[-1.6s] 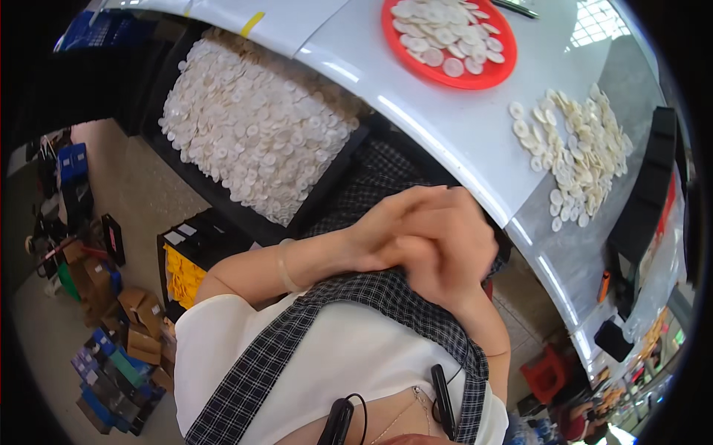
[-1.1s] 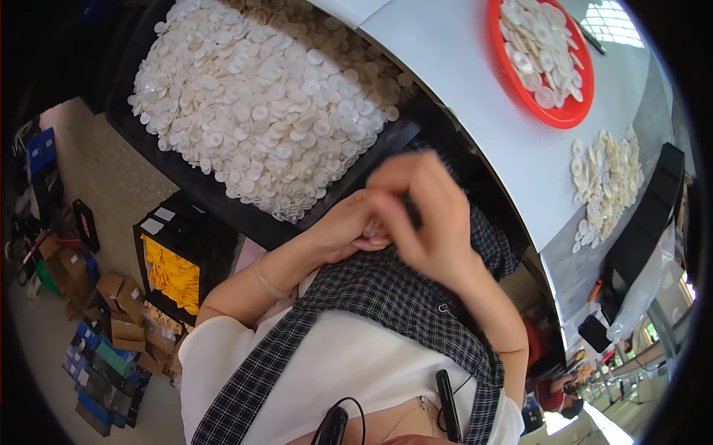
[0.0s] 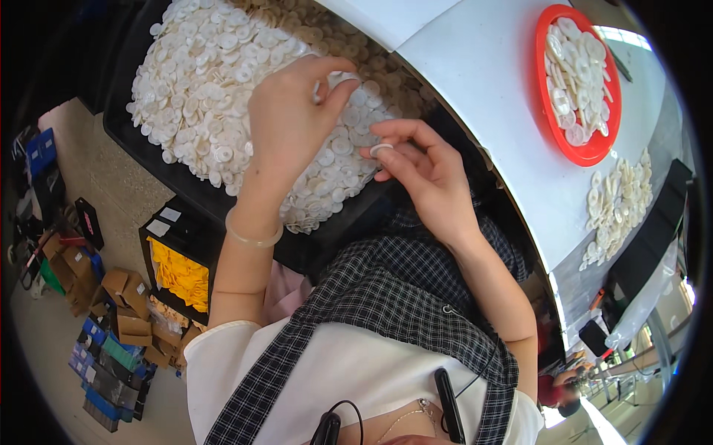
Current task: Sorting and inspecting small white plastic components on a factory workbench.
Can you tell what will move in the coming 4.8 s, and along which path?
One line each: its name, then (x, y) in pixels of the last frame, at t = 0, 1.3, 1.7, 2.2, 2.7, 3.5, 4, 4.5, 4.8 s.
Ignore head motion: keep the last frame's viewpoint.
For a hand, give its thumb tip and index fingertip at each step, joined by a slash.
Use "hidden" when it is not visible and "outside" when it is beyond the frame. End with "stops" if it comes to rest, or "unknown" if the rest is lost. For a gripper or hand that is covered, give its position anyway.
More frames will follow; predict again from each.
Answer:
handful of white plastic gears: hidden hidden (298, 175) (325, 185) hidden hidden (295, 176) (295, 178) (307, 174)
small white plastic gear: (381, 148) (408, 169) (407, 168) (400, 172) hidden hidden hidden (402, 154) (389, 158)
small white plastic gear: (343, 77) (323, 89) (332, 107) hidden hidden hidden hidden hidden hidden
small white plastic gear: hidden hidden hidden hidden hidden (333, 88) (329, 108) (325, 108) (372, 166)
small white plastic gear: hidden hidden hidden hidden hidden (366, 119) (364, 124) (379, 135) (381, 139)
left hand: (348, 84)/(345, 72) (315, 88)/(331, 88) (315, 107)/(307, 136) (369, 174)/(371, 161) (317, 61)/(316, 52) (313, 87)/(329, 97) (309, 107)/(327, 114) (309, 108)/(320, 118) (355, 162)/(362, 156)
right hand: (383, 151)/(377, 128) (420, 135)/(372, 139) (420, 136)/(380, 144) (421, 127)/(386, 148) (374, 87)/(381, 74) (381, 122)/(372, 129) (383, 128)/(373, 140) (395, 129)/(389, 135) (390, 115)/(382, 138)

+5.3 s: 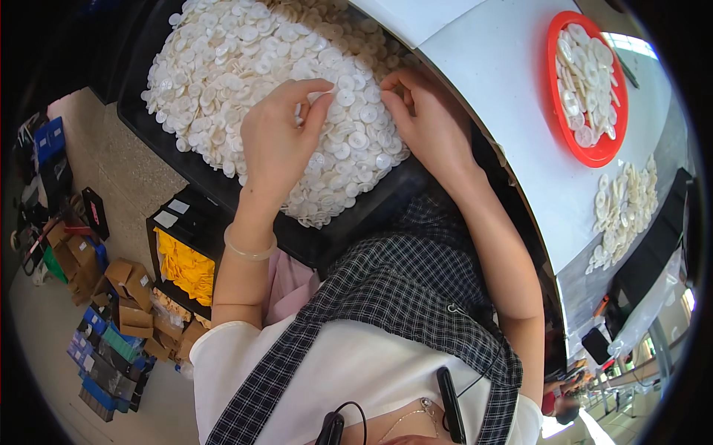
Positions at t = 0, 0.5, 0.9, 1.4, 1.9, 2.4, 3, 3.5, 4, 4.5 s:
handful of white plastic gears: (299, 112) (290, 121) (286, 139) (283, 135) (286, 132) (292, 128) hidden hidden (296, 153) (305, 161)
small white plastic gear: hidden hidden hidden hidden hidden hidden hidden (384, 82) (376, 97) (393, 107)
small white plastic gear: hidden hidden hidden hidden hidden hidden hidden hidden (326, 102) (340, 112)
left hand: (325, 99)/(325, 93) (320, 107)/(320, 99) (320, 125)/(319, 116) (319, 119)/(319, 110) (323, 117)/(323, 109) (328, 113)/(328, 104) (350, 58)/(346, 52) (358, 63)/(351, 55) (306, 102)/(321, 115) (321, 110)/(330, 126)
right hand: (387, 96)/(391, 89) (388, 118)/(390, 104) (390, 120)/(386, 103) (398, 122)/(400, 106) (378, 128)/(387, 119) (429, 107)/(428, 93) (412, 75)/(418, 67) (392, 92)/(394, 98) (393, 103)/(385, 106) (407, 106)/(402, 111)

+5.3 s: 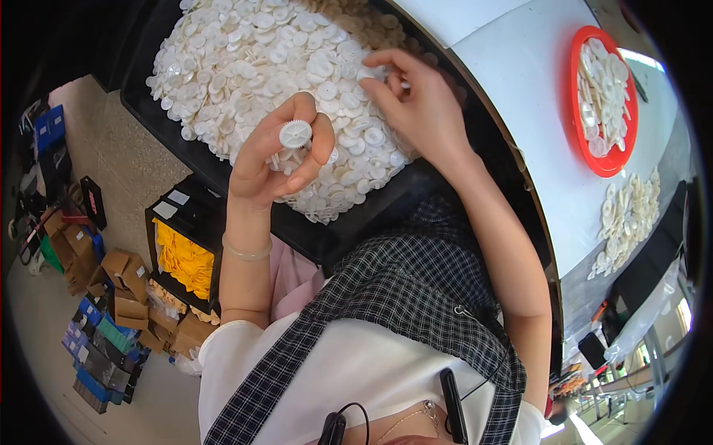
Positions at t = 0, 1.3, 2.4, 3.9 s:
handful of white plastic gears: (285, 162) (272, 100) (337, 133) hidden
small white plastic gear: hidden (374, 105) (355, 128) hidden
left hand: (280, 123)/(288, 135) (307, 79)/(303, 87) (369, 122)/(380, 117) (389, 176)/(419, 193)
right hand: (366, 89)/(371, 72) (389, 93)/(391, 110) (366, 134)/(369, 114) (381, 256)/(372, 238)

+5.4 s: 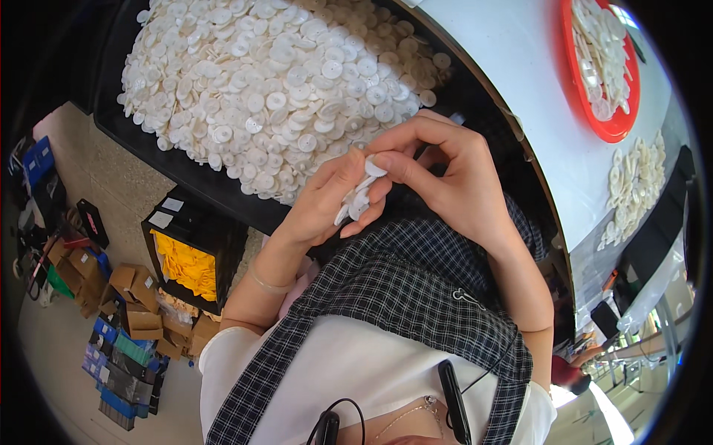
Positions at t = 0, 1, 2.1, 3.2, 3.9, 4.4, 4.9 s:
handful of white plastic gears: (356, 198) (343, 190) (280, 163) (256, 158) (261, 157) stops
small white plastic gear: hidden hidden hidden hidden (349, 81) (357, 100) (355, 101)
left hand: (350, 146)/(391, 176) (350, 153)/(387, 163) (264, 105)/(281, 143) (236, 111)/(277, 109) (247, 106)/(284, 108) (257, 108)/(292, 113) (260, 108)/(295, 113)
right hand: (387, 161)/(379, 152) (383, 80)/(385, 58) (373, 84)/(371, 59) (338, 66)/(330, 54) (363, 78)/(339, 72) (371, 97)/(329, 93) (367, 99)/(328, 97)

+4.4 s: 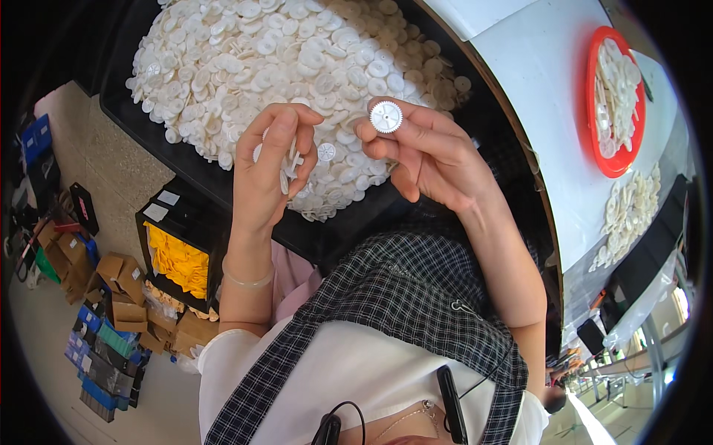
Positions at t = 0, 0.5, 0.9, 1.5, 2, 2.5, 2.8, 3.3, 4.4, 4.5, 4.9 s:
black bin of white plastic gears: (278, 100) (278, 100) (278, 100) (282, 101) (291, 112) (293, 119) (285, 112) stops
handful of white plastic gears: (286, 165) (288, 164) (305, 167) (196, 127) (168, 129) hidden hidden hidden hidden hidden hidden
small white plastic gear: (385, 117) (383, 118) (359, 135) hidden hidden hidden hidden hidden hidden hidden hidden
small white plastic gear: hidden hidden hidden hidden hidden hidden hidden (385, 59) (381, 114) (384, 116) (347, 101)
small white plastic gear: hidden hidden hidden hidden hidden hidden hidden (428, 89) (429, 128) (426, 130) (446, 126)
left hand: (285, 111)/(318, 121) (287, 112)/(320, 122) (298, 113)/(343, 115) (176, 101)/(202, 105) (169, 99)/(182, 97) (222, 69)/(212, 62) (357, 69)/(355, 51) (371, 55)/(376, 50) (361, 113)/(390, 109) (363, 115)/(392, 111) (319, 97)/(357, 90)
right hand: (401, 116)/(358, 106) (396, 117)/(355, 109) (374, 133)/(358, 124) (444, 119)/(460, 106) (468, 123)/(479, 103) (452, 125)/(470, 101) (431, 107)/(437, 95) (441, 111)/(448, 103) (418, 151)/(438, 98) (416, 152)/(438, 95) (429, 143)/(444, 100)

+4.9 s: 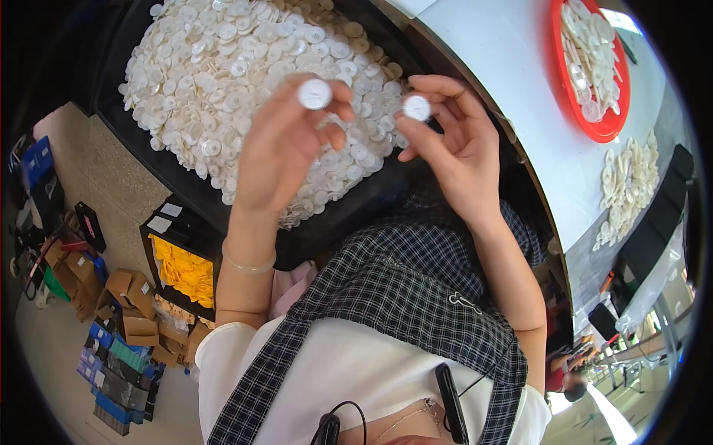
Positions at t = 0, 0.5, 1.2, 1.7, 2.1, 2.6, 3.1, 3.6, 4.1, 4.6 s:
small white plastic gear: (417, 108) hidden hidden hidden (425, 160) hidden hidden hidden hidden hidden
small white plastic gear: hidden hidden (380, 103) (412, 121) (405, 139) hidden hidden hidden hidden hidden
small white plastic gear: hidden hidden hidden (345, 91) (348, 97) (346, 101) (241, 96) hidden hidden hidden
small white plastic gear: hidden hidden hidden hidden hidden hidden hidden hidden (372, 93) (384, 113)
small white plastic gear: hidden hidden hidden hidden hidden hidden hidden hidden (324, 71) (322, 95)
left hand: (287, 94)/(323, 83) (330, 83)/(329, 73) (358, 94)/(357, 86) (333, 94)/(348, 94) (334, 103)/(361, 106) (326, 106)/(355, 109) (227, 70)/(262, 59) (326, 86)/(324, 80) (317, 82)/(313, 74) (307, 97)/(339, 91)
right hand: (401, 127)/(413, 84) (376, 79)/(381, 67) (395, 99)/(392, 105) (419, 113)/(398, 130) (415, 123)/(398, 146) (425, 102)/(403, 136) (360, 77)/(359, 66) (360, 73)/(367, 63) (384, 88)/(356, 105) (394, 102)/(368, 118)

